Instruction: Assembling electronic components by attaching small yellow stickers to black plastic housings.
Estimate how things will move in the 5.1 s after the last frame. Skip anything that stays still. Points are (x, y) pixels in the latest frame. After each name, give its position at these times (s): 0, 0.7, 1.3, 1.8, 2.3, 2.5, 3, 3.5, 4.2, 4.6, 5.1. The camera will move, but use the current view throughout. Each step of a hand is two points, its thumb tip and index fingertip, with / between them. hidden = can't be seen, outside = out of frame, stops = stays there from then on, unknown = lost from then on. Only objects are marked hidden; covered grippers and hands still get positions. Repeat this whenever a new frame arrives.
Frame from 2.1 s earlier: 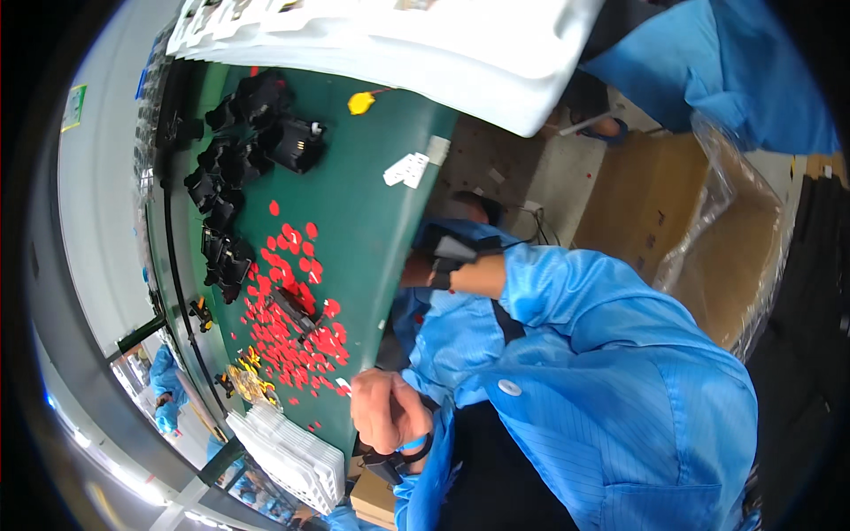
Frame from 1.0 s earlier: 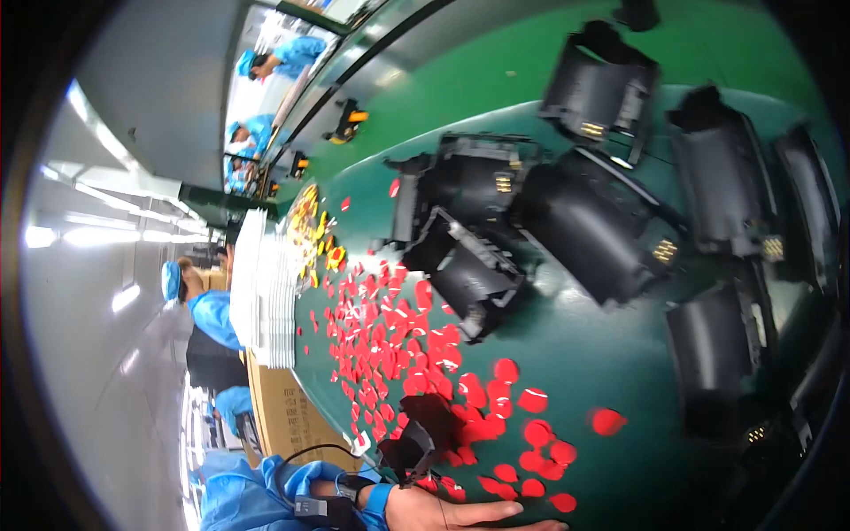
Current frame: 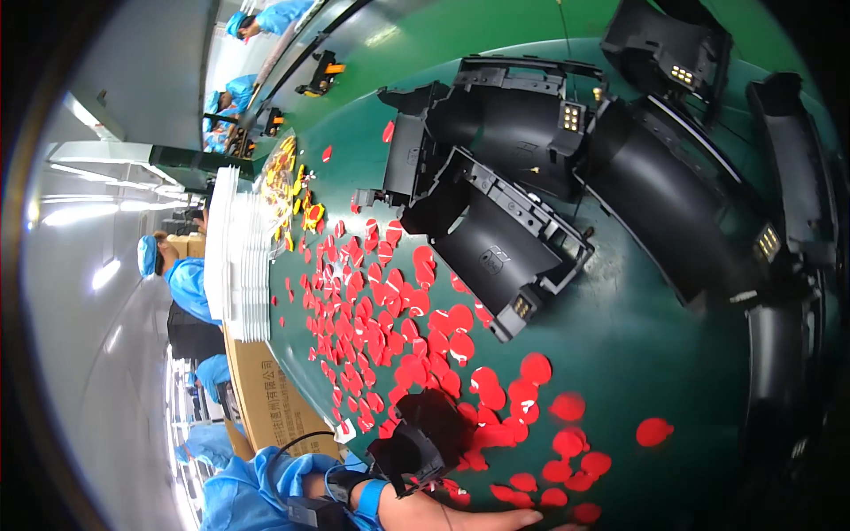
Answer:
black plastic housing: (422, 438) (422, 438) (422, 438) (422, 438) (422, 438) (422, 438) (422, 438) (422, 438) (422, 438) (538, 355) (477, 414)
small circuit board with ribbon cable: hidden hidden (348, 511) (271, 406) (278, 430) (293, 418) (251, 409) (300, 491) outside outside outside
left hand: outside outside (330, 488)/(363, 491) (230, 372)/(242, 352) (272, 451)/(258, 364) (282, 419)/(293, 351) (199, 410)/(249, 359) (298, 448)/(273, 441) (353, 483)/(311, 484) (415, 439)/(425, 406) (295, 494)/(221, 460)
right hand: (668, 439)/(675, 441) (671, 463)/(680, 455) outside/(374, 525) (306, 431)/(305, 412) (305, 480)/(304, 463) (305, 463)/(305, 453) (317, 469)/(269, 457) (291, 493)/(307, 449) outside outside outside

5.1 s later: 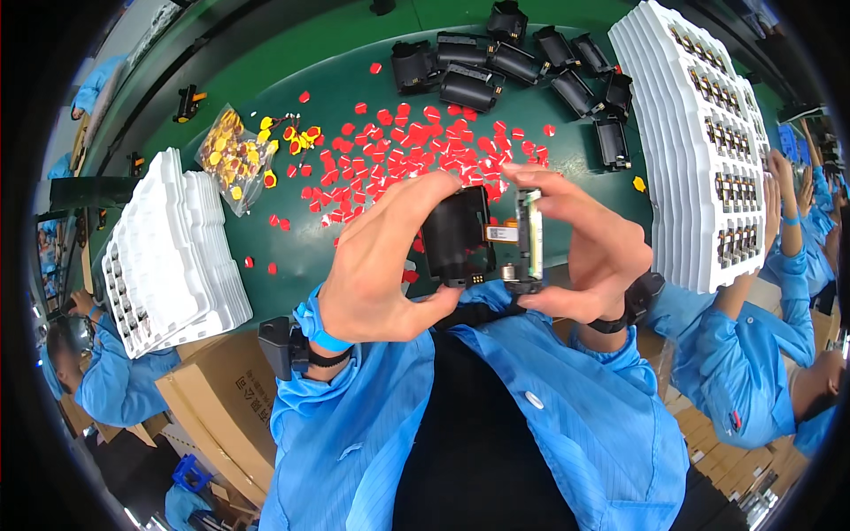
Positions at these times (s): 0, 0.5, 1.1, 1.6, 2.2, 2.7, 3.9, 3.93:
black plastic housing: (458, 236) (448, 242) (436, 237) (452, 253) (439, 256) (419, 273) outside outside
small circuit board with ribbon cable: (529, 240) (493, 237) (475, 234) (484, 220) (467, 227) (436, 245) hidden hidden
left hand: (452, 274)/(454, 181) (444, 286)/(444, 184) (455, 289)/(409, 192) (471, 291)/(429, 181) (449, 251)/(438, 212) (425, 255)/(416, 232) (188, 342)/(181, 342) (175, 339)/(169, 338)
right hand: (525, 295)/(544, 193) (490, 290)/(491, 209) (482, 300)/(476, 215) (480, 239)/(464, 217) (474, 243)/(458, 201) (458, 269)/(464, 252) outside outside

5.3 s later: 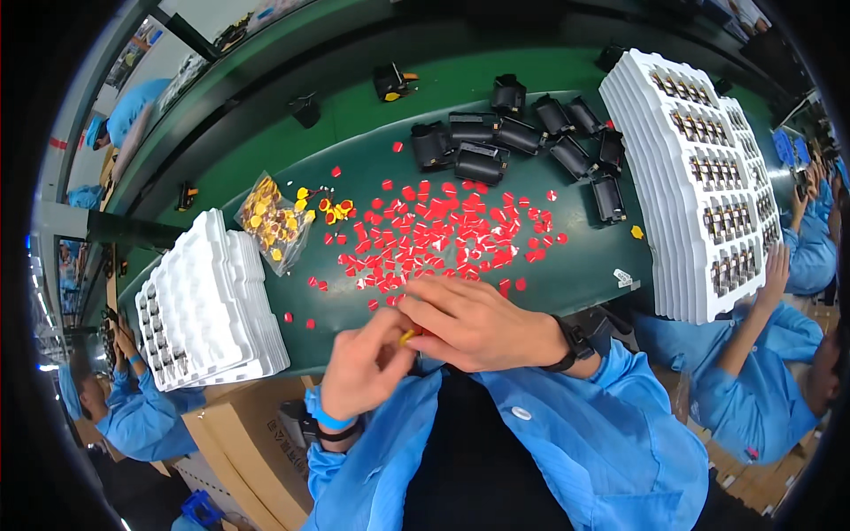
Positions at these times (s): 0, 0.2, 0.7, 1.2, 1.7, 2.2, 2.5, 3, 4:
black plastic housing: (304, 110) (304, 110) (304, 110) (304, 110) (304, 110) (285, 127) (394, 242) (404, 273) (439, 276)
yellow sticker disc with wires: (408, 336) (427, 328) (457, 309) (456, 303) (549, 238) (532, 265) (430, 257) (435, 283) hidden
left hand: (396, 335)/(395, 322) (432, 336)/(421, 319) (454, 328)/(456, 333) (453, 318)/(451, 320) (386, 183)/(365, 187) (316, 139)/(295, 129) (431, 264)/(419, 240) (435, 299)/(429, 270) (188, 339)/(186, 335)
right hand: (421, 324)/(418, 303) (443, 329)/(446, 329) (467, 299)/(457, 316) (467, 290)/(468, 319) (565, 238)/(552, 261) (554, 256)/(545, 274) (443, 258)/(451, 261) (446, 281)/(459, 287) (493, 281)/(468, 239)

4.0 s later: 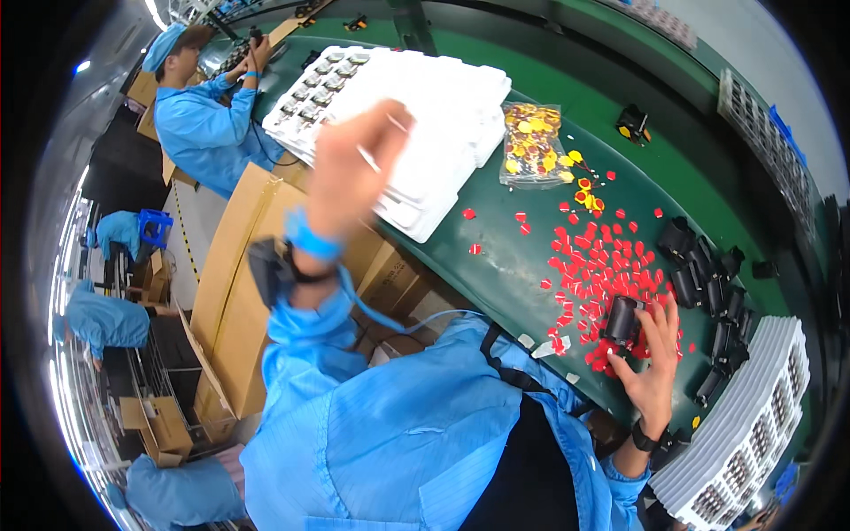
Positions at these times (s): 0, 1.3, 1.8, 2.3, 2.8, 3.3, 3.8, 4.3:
black plastic housing: (622, 321) (640, 323) (645, 356) (640, 351) (634, 351) (625, 361) (632, 356) (629, 350)
small circuit board with ribbon cable: hidden (652, 375) (644, 367) (644, 361) (643, 360) (634, 373) (642, 362) (648, 352)
left hand: (403, 132)/(404, 128) (591, 326)/(631, 289) (589, 364)/(646, 326) (590, 362)/(644, 317) (593, 362)/(648, 315) (586, 373)/(644, 328) (591, 371)/(634, 322) (618, 362)/(644, 320)
right hand: (619, 355)/(641, 316) (623, 394)/(671, 359) (622, 392)/(659, 345) (616, 389)/(651, 344) (618, 389)/(647, 353) (604, 404)/(630, 371) (590, 431)/(646, 330) (633, 364)/(650, 340)

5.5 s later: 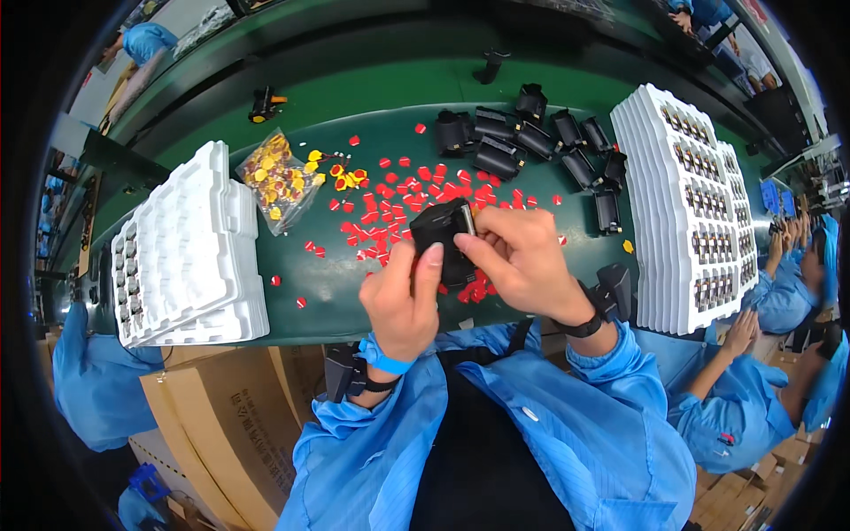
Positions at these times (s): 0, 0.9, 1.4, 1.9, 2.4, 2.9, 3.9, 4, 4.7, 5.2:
black plastic housing: (444, 242) (546, 75) (462, 64) stops
yellow sticker disc with wires: hidden hidden hidden hidden (382, 305) (382, 305) (366, 270) (367, 265) (458, 255) (466, 259)
clear plastic bag of yellow discs: (279, 179) (279, 179) (279, 179) (297, 185) (295, 189) (281, 176) stops
left hand: (437, 253)/(429, 251) (384, 295)/(386, 275) (319, 215)/(311, 210) (271, 142)/(263, 146) (262, 148)/(257, 149) (370, 297)/(355, 279) (360, 291)/(355, 273) (372, 291)/(367, 271) (452, 273)/(451, 261) (459, 280)/(461, 275)
right hand: (467, 243)/(486, 250) (549, 47)/(566, 51) (521, 234)/(519, 229) (489, 272)/(485, 278) (476, 283)/(474, 287) (425, 308)/(431, 300) (379, 280)/(387, 274) (381, 271)/(389, 269) (471, 253)/(462, 271) (475, 258)/(469, 274)

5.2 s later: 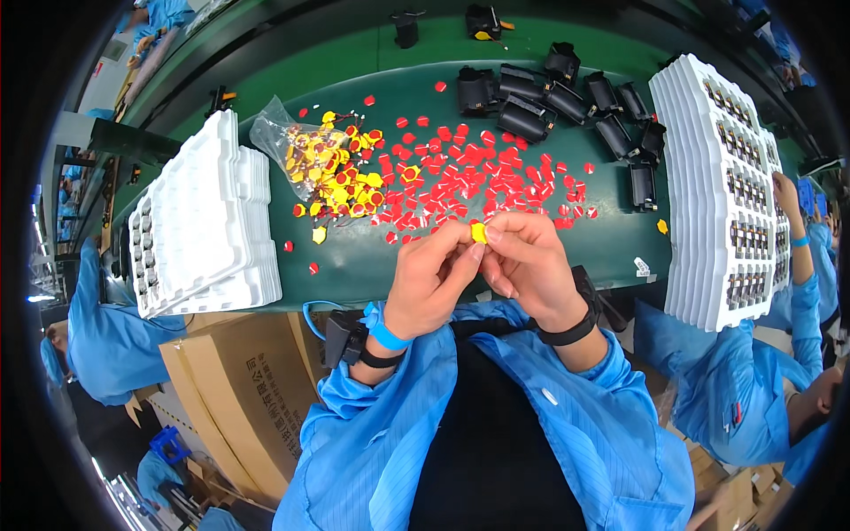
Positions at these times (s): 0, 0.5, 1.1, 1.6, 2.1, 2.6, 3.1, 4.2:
black plastic housing: (405, 28) (405, 28) (405, 28) (447, 83) (465, 187) (479, 207) (480, 230) (489, 225)
yellow sticker disc with wires: (478, 232) (505, 225) (608, 211) (555, 208) (473, 224) (488, 238) hidden hidden
left hand: (476, 252)/(479, 246) (485, 247)/(483, 246) (419, 48)/(385, 63) (469, 123)/(450, 105) (476, 238)/(467, 208) (478, 250)/(476, 241) (460, 281)/(451, 253) (160, 211)/(162, 212)
right hand: (493, 229)/(486, 246) (512, 226)/(503, 244) (606, 222)/(598, 234) (552, 218)/(545, 222) (488, 226)/(501, 225) (484, 244)/(480, 148) (500, 266)/(486, 214) (551, 260)/(551, 228)

